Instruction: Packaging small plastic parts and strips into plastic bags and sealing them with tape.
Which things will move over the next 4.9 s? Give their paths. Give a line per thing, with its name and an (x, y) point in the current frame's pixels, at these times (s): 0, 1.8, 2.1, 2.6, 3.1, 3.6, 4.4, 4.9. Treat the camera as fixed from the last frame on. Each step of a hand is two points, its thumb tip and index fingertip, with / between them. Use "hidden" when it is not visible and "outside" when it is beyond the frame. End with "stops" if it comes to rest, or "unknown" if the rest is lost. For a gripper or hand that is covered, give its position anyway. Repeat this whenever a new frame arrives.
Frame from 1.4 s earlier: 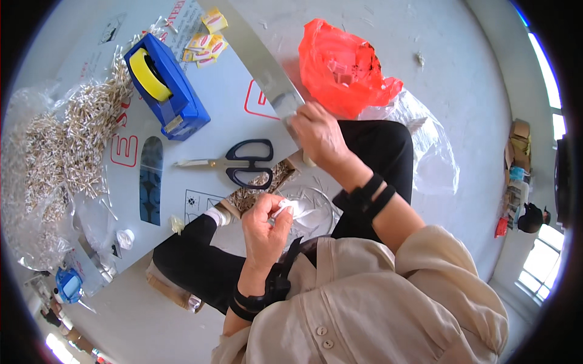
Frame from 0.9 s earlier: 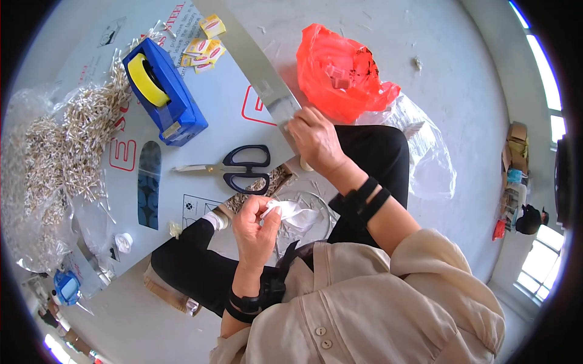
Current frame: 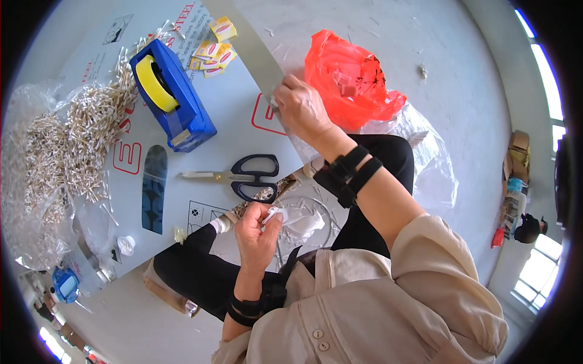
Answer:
large crumpled white tissue: (297, 222) (137, 207) stops
small white tissue wad: (274, 103) (286, 108) (255, 90) (271, 101) (271, 94) (291, 140) (284, 119) (298, 141)
left hand: (278, 216)/(273, 218) (282, 124)/(286, 102) (258, 94)/(256, 85) (261, 97)/(264, 96) (266, 95)/(269, 95) (290, 143)/(292, 129) (285, 127)/(286, 121) (294, 142)/(296, 137)
right hand: (283, 102)/(282, 100) (307, 113)/(304, 112) (297, 137)/(298, 130) (295, 142)/(296, 131) (295, 141)/(296, 130) (308, 144)/(304, 137) (307, 143)/(304, 147) (308, 143)/(304, 146)

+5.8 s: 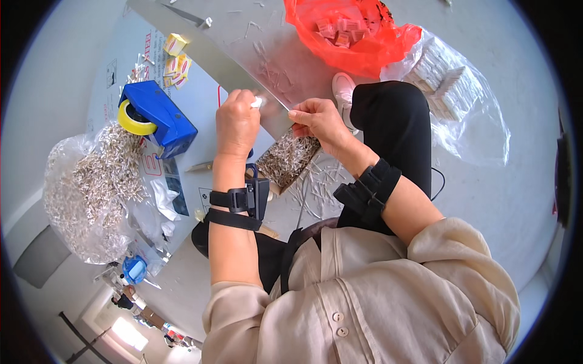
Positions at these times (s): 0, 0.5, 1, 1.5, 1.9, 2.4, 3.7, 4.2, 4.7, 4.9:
small white tissue wad: (256, 102) (257, 100) (257, 100) (263, 106) (273, 117) (280, 115) (260, 103) (266, 105) (264, 105) (279, 114)
left hand: (257, 109)/(258, 106) (260, 108)/(259, 103) (258, 105)/(257, 103) (263, 112)/(263, 106) (263, 115)/(269, 112) (264, 111)/(267, 107) (251, 105)/(254, 102) (263, 109)/(264, 106) (263, 107)/(262, 104) (267, 113)/(266, 110)

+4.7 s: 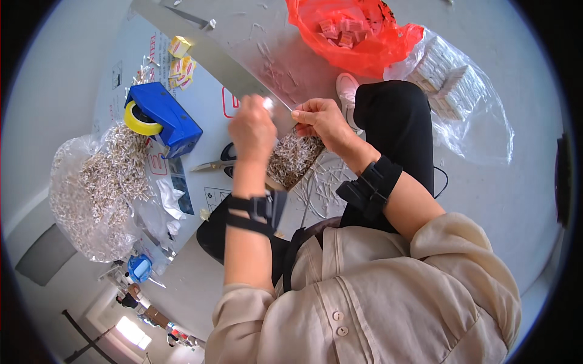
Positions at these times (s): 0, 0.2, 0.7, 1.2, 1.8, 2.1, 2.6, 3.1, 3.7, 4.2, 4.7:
small white tissue wad: (267, 104) (282, 112) (253, 96) (258, 99) (265, 101) (262, 97) (260, 96) (263, 101) (260, 96) (272, 107) (275, 111)
left hand: (266, 106)/(265, 103) (270, 111)/(269, 108) (252, 102)/(252, 97) (258, 106)/(257, 95) (260, 104)/(261, 99) (256, 101)/(256, 97) (258, 103)/(260, 99) (260, 106)/(262, 101) (258, 103)/(259, 98) (267, 110)/(269, 105) (263, 109)/(266, 105)

